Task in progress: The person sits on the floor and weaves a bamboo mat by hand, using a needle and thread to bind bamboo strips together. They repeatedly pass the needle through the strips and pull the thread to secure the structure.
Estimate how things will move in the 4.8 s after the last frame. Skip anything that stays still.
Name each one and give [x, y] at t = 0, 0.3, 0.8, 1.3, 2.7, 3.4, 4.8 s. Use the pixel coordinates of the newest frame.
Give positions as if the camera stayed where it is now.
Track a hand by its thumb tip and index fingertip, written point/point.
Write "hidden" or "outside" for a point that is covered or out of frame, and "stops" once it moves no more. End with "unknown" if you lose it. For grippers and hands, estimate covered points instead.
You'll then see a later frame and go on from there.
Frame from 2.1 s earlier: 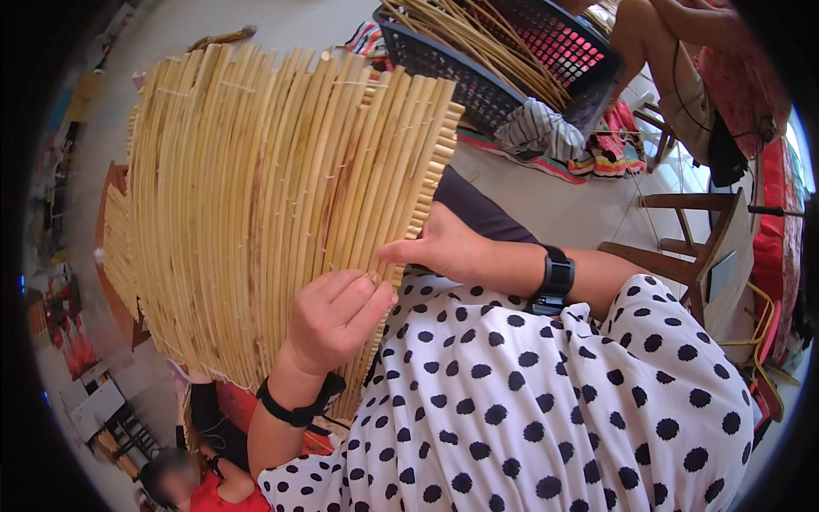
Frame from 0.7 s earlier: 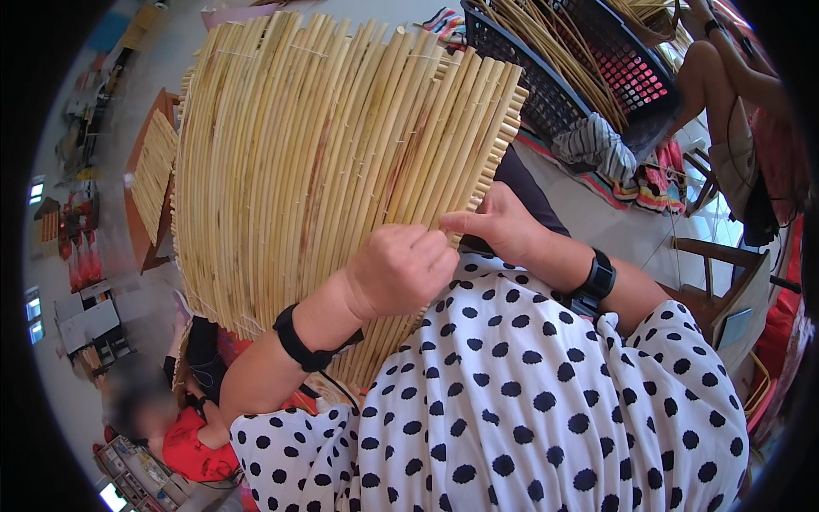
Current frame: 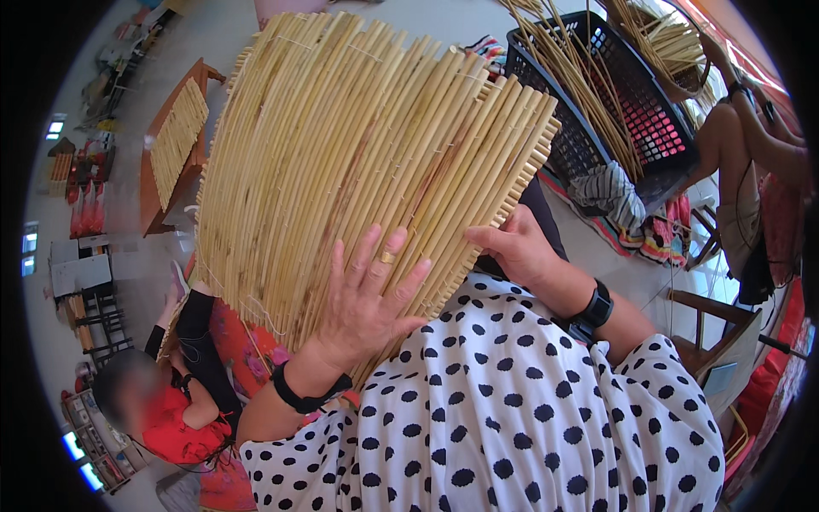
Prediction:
bamboo stick mat: [358, 186] [350, 137] [417, 12] [390, 89] [429, 27] [444, 49] [346, 119]
small blue and white striped cloth: hidden hidden hidden [365, 427] [365, 427] [360, 429] [283, 232]
left hand: [423, 319]/[427, 262] [425, 322]/[425, 262] [405, 189]/[381, 129] [473, 202]/[418, 152] [360, 400]/[359, 406] [368, 425]/[370, 432] [278, 233]/[284, 234]
right hand: [468, 229]/[453, 205] [483, 184]/[471, 162] [556, 54]/[558, 38] [411, 41]/[427, 38] outside outside [336, 94]/[369, 80]

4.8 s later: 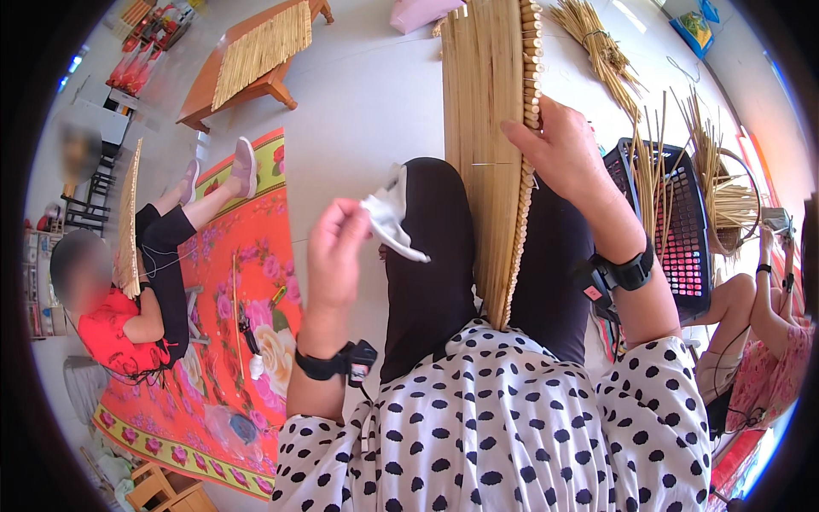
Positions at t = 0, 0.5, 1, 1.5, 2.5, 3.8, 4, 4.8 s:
bamboo stick mat: [493, 147] [504, 101] [487, 99] [426, 120] [481, 127] [490, 131] stops
needle with white thread: [484, 164] hidden hidden hidden hidden [476, 181] [502, 162] [637, 67]
small blue and white striped cloth: [390, 218] [463, 167] [466, 173] [450, 181] [406, 204] [372, 235] [330, 239] [319, 275]
left hand: [370, 212]/[375, 215] [549, 182]/[543, 172] [543, 176]/[533, 171] [434, 170]/[434, 168] [389, 202]/[381, 196] [349, 211]/[341, 208] [307, 226]/[303, 226] [297, 244]/[288, 235]
right hand: [507, 123]/[533, 129] [555, 114]/[561, 127] [564, 107]/[560, 134] [462, 196]/[473, 156] [487, 169]/[508, 179] [486, 178]/[467, 162] [522, 169]/[508, 158] [636, 117]/[608, 131]

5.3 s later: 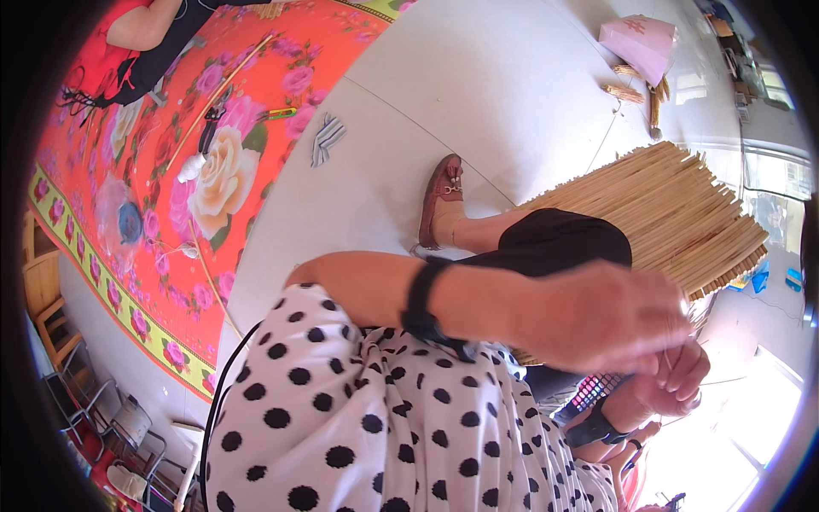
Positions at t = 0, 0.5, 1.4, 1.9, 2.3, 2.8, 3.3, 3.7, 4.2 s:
bamboo stick mat: [646, 230] [646, 230] [659, 250] [668, 200] [628, 168] [625, 149] [625, 153] [643, 167] [664, 235]
needle with white thread: [722, 381] [692, 384] [709, 197] outside outside outside outside [566, 45] [659, 258]
left hand: [651, 352]/[680, 323] [657, 390]/[662, 375] [725, 172]/[720, 176] outside outside outside outside [572, 21]/[579, 29] [630, 251]/[647, 247]
right hand: [687, 401]/[675, 403] [642, 386]/[648, 378] [637, 278]/[661, 278] [622, 270]/[653, 265] [587, 252]/[640, 233] [589, 241]/[633, 213] [591, 244]/[635, 213] [603, 255]/[645, 223] [620, 284]/[648, 269]

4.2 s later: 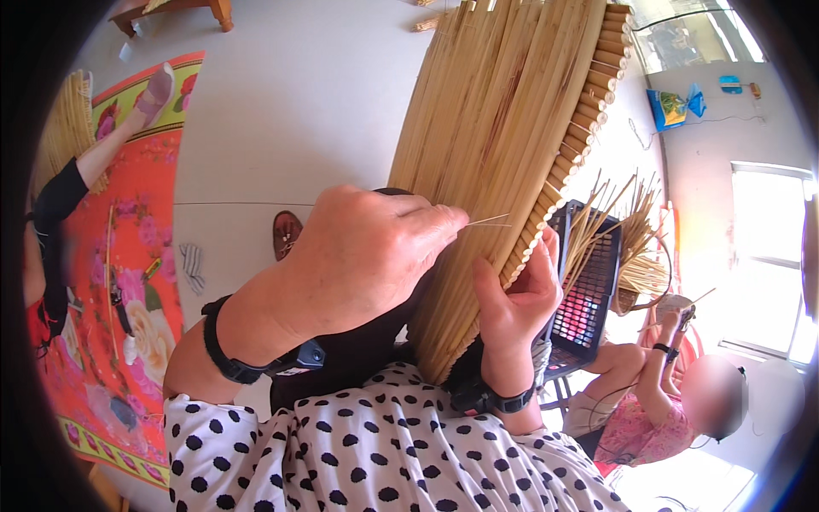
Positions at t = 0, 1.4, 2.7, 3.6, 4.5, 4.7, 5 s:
bamboo stick mat: [499, 166] [491, 146] [495, 146] [385, 102] [391, 97] [394, 97] [399, 99]
needle with white thread: [485, 220] [487, 218] [483, 214] [339, 206] [342, 186] stops
left hand: [433, 241]/[452, 222] [424, 236]/[450, 213] [429, 232]/[423, 222] [317, 215]/[343, 205] [344, 210]/[359, 196] [345, 211]/[359, 197] [352, 207]/[368, 196]
right hand: [473, 262]/[503, 221] [476, 271]/[500, 236] [470, 272]/[495, 234] [396, 278]/[423, 192] [399, 274]/[440, 188] [400, 275]/[444, 188] [405, 277]/[441, 189]

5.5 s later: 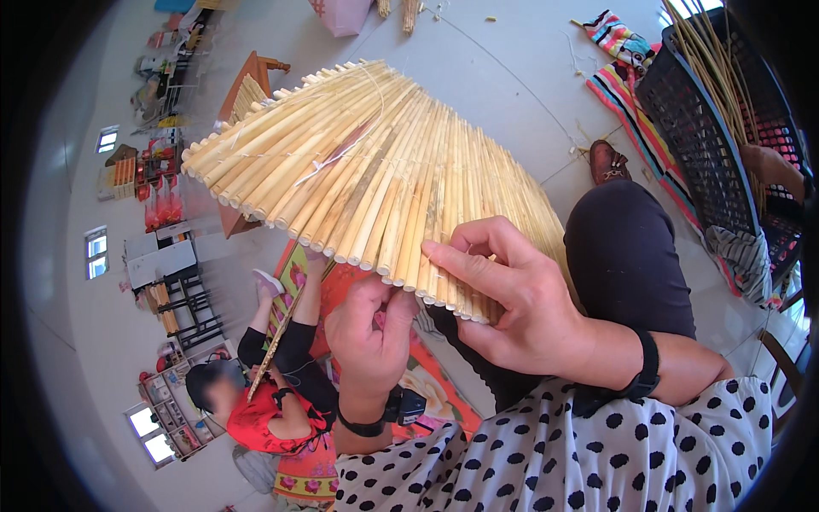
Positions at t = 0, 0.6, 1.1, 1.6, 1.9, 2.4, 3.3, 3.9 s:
bamboo stick mat: [390, 179] [385, 179] [378, 182] [376, 166] [382, 147] [423, 158] [371, 151] [463, 123]
left hand: [408, 288]/[397, 279] [407, 295]/[397, 286] [408, 293]/[402, 278] [421, 277]/[416, 266] [429, 253]/[429, 241] [419, 241]/[442, 227] [419, 267]/[420, 260] [409, 276]/[404, 252]
right hand: [473, 313]/[426, 248] [478, 321]/[427, 251] [486, 321]/[433, 254] [489, 300]/[440, 236] [485, 265]/[460, 204] [484, 251]/[469, 201] [475, 262]/[448, 212] [520, 241]/[512, 194]

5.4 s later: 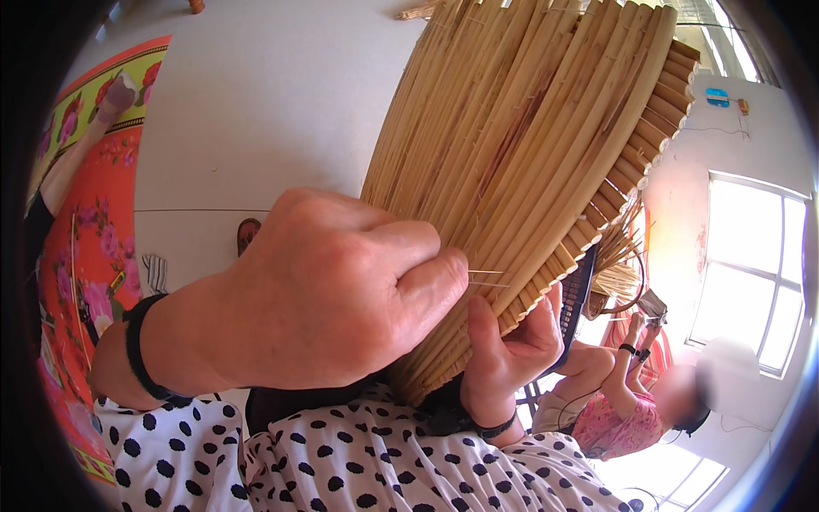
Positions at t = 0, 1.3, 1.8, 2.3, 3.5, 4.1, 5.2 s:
bamboo stick mat: [512, 186] [452, 125] [468, 129] [472, 135] [469, 129] [493, 141] [520, 178]
needle with white thread: [481, 271] [373, 254] hidden hidden hidden [345, 224] [498, 278]
left hand: [414, 284]/[448, 259] [328, 247]/[378, 241] [338, 264]/[371, 259] [349, 259]/[361, 247] [378, 268]/[399, 255] [294, 240]/[318, 229] [440, 285]/[452, 275]
right hand: [463, 299]/[494, 284] [395, 305]/[453, 240] [406, 316]/[461, 249] [403, 314]/[461, 245] [408, 307]/[466, 243] [432, 305]/[493, 251] [471, 303]/[492, 290]

